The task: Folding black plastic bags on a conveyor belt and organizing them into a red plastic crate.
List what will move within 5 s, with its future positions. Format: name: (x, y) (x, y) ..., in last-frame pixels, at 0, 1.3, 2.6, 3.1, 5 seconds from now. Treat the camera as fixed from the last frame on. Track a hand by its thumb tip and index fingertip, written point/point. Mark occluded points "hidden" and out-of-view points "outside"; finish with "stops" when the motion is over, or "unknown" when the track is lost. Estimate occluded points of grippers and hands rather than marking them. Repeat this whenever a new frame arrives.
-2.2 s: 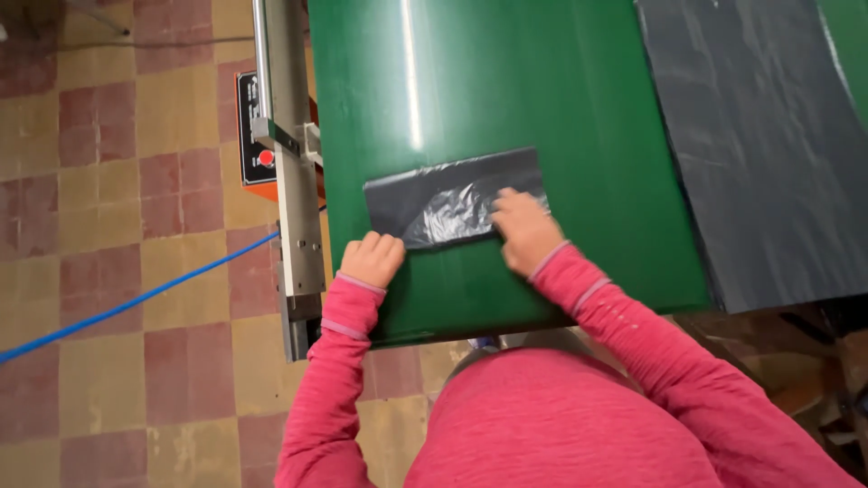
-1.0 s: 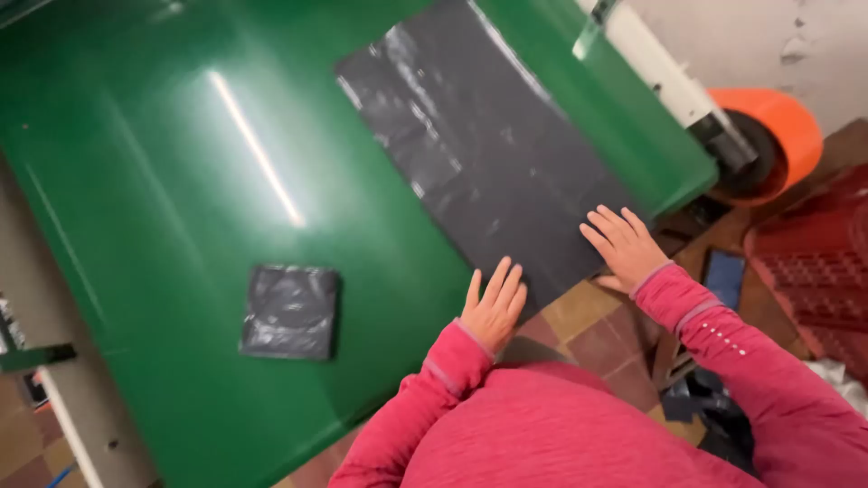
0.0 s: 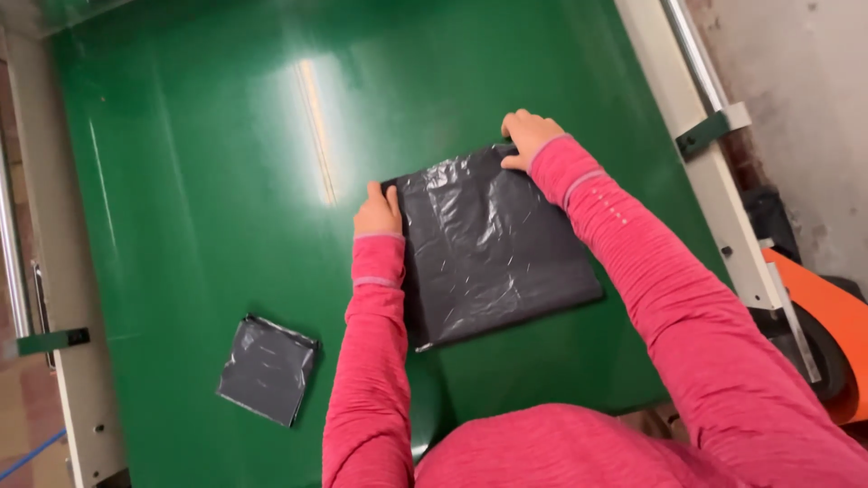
black plastic bag: (267, 370) (267, 370) (324, 407) (353, 463) hidden
black plastic bag: (491, 244) (526, 295) (330, 363) (352, 447) hidden
left hand: (394, 187)/(381, 190) (499, 309)/(497, 312) (307, 347)/(275, 335) (344, 407)/(330, 394) outside
right hand: (505, 161)/(508, 135) (523, 344)/(504, 328) (351, 369)/(361, 342) (362, 470)/(371, 406) outside

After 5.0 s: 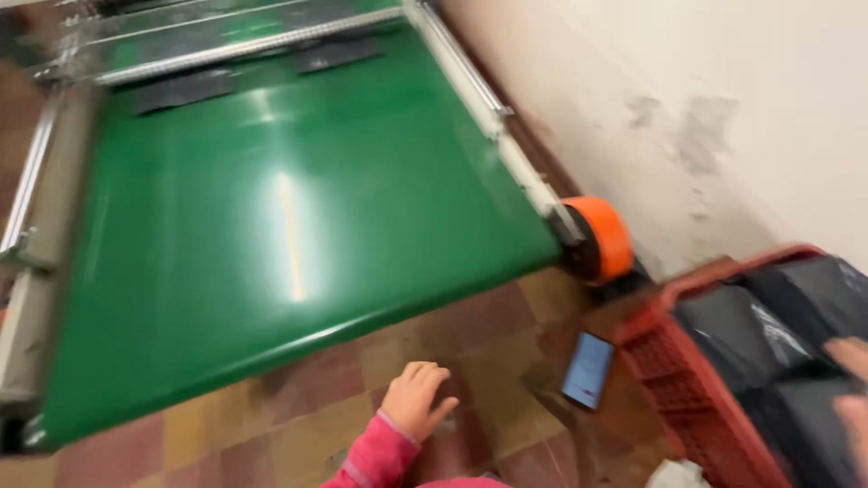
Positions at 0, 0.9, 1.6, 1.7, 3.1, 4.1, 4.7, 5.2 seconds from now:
black plastic bag: (183, 84) (183, 84) (43, 178) (72, 192) (96, 205) (169, 238) (138, 229) (138, 229)
black plastic bag: (332, 43) (332, 43) (332, 43) (332, 43) (332, 43) (332, 43) (301, 166) (327, 168)
left hand: (450, 396)/(444, 370) (201, 413)/(172, 378) (71, 293)/(68, 289) (71, 229)/(67, 227) (97, 243)/(108, 236) (165, 247)/(153, 256) (332, 306)/(343, 285) (271, 156)/(272, 155)
right hand: (766, 373)/(763, 347) (249, 374)/(219, 334) (208, 248)/(211, 243) (188, 189)/(193, 183) (200, 237)/(188, 231) (237, 270)/(240, 267) (443, 296)/(427, 253) (363, 127)/(365, 122)

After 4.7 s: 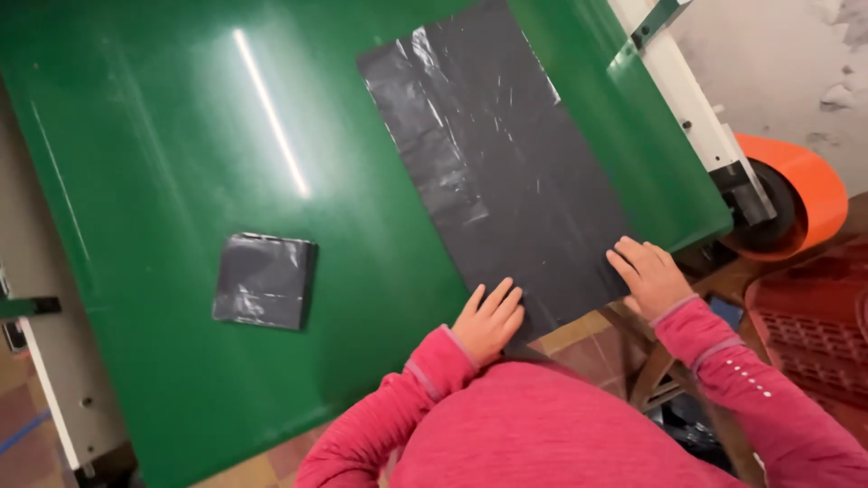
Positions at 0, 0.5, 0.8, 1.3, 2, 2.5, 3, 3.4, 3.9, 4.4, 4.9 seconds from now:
black plastic bag: (264, 281) (264, 281) (264, 281) (264, 281) (264, 281) (264, 281) (264, 281) (303, 276) (318, 286) (798, 347) outside
black plastic bag: (495, 176) (476, 145) (477, 162) (486, 154) (497, 181) (521, 196) (463, 222) (308, 244) (318, 278) (774, 332) outside
left hand: (506, 327)/(519, 304) (389, 128)/(383, 122) (388, 122)/(372, 122) (369, 159)/(418, 149) (476, 244)/(464, 242) (493, 183)/(469, 182) (426, 243)/(414, 242) (287, 237)/(262, 234) (307, 261)/(293, 257) (633, 331)/(630, 314) (700, 384)/(707, 361)
right hand: (624, 300)/(609, 253) (520, 80)/(521, 70) (489, 84)/(490, 61) (548, 135)/(543, 129) (491, 247)/(472, 227) (540, 229)/(531, 209) (470, 233)/(466, 207) (340, 252)/(342, 226) (337, 285)/(341, 224) (783, 341)/(787, 333) outside

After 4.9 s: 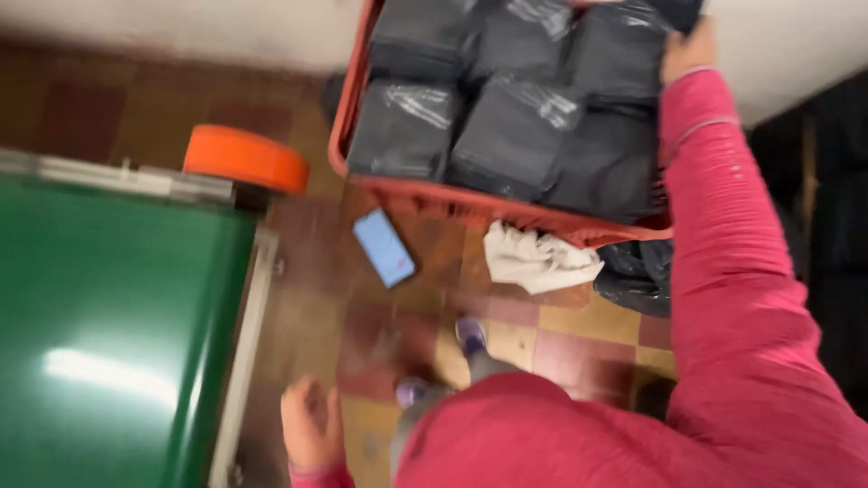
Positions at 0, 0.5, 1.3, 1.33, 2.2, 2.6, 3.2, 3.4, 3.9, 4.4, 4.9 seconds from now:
left hand: (332, 393)/(311, 379) (337, 463)/(317, 452) outside outside outside outside outside outside outside outside outside

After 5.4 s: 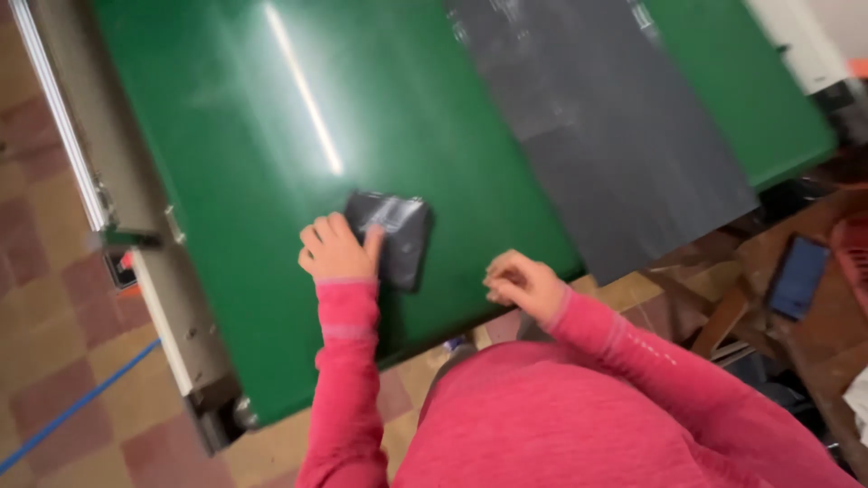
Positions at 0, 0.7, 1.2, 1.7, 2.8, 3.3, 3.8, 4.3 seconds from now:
black plastic bag: (389, 239) (403, 228) (403, 228) (403, 228) (403, 228) (403, 228) (393, 271) (391, 260)
black plastic bag: (597, 122) (566, 131) (540, 137) (557, 150) (603, 166) (656, 156) (410, 221) (398, 243)
left hand: (389, 230)/(358, 226) (523, 194)/(520, 191) (457, 99)/(433, 92) (431, 155)/(474, 139) (586, 140)/(559, 146) (612, 170)/(613, 160) (378, 221)/(352, 217) (378, 237)/(363, 219)
right hand: (497, 278)/(491, 263) (683, 141)/(676, 132) (553, 52)/(551, 27) (645, 124)/(637, 113) (637, 186)/(622, 169) (653, 179)/(653, 149) (428, 232)/(432, 206) (411, 244)/(408, 183)

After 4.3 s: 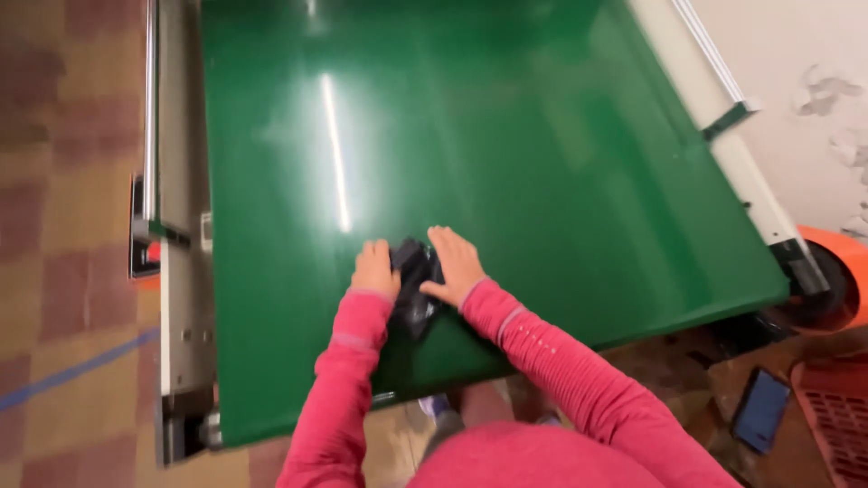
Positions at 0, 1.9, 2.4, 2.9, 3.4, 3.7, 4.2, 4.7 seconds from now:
black plastic bag: hidden (323, 58) (323, 58) (323, 58) (345, 235) (352, 253) (359, 268) (368, 263)
left hand: (399, 274)/(390, 254) outside outside (372, 455)/(348, 419) (273, 408)/(271, 393) (233, 285)/(226, 277) (254, 180)/(239, 176) (222, 218)/(283, 217)
right hand: (428, 287)/(441, 232) outside (455, 479)/(452, 436) (428, 420)/(418, 381) (435, 360)/(424, 354) (416, 256)/(412, 249) (374, 168)/(374, 148) (387, 239)/(377, 234)

